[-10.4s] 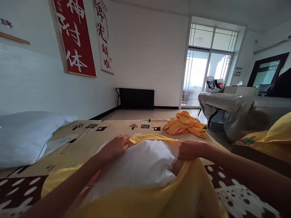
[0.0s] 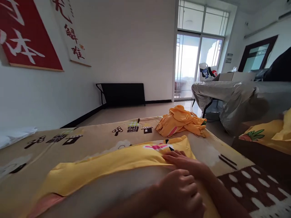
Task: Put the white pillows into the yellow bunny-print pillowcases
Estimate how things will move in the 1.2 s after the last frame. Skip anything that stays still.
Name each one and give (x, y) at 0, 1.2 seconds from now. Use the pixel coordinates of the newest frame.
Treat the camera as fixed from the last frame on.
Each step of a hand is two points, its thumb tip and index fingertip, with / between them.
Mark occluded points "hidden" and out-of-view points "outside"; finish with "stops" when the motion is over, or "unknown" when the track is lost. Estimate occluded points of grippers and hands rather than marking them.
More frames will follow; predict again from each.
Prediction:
yellow bunny-print pillowcase: (123, 173) (138, 169)
left hand: (205, 204)/(191, 204) (193, 157)/(196, 155)
right hand: (171, 168)/(162, 158) (195, 146)/(187, 142)

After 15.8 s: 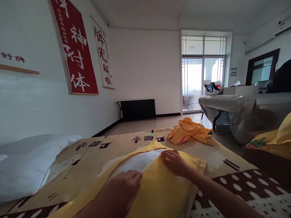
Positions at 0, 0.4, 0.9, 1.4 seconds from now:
yellow bunny-print pillowcase: (148, 185) (148, 195) (152, 185) (147, 196)
white pillow: (134, 168) (130, 176) (130, 175) (136, 173)
right hand: (166, 158)/(163, 156) (162, 181)/(157, 170) (195, 165)/(191, 159) (168, 178)/(171, 176)

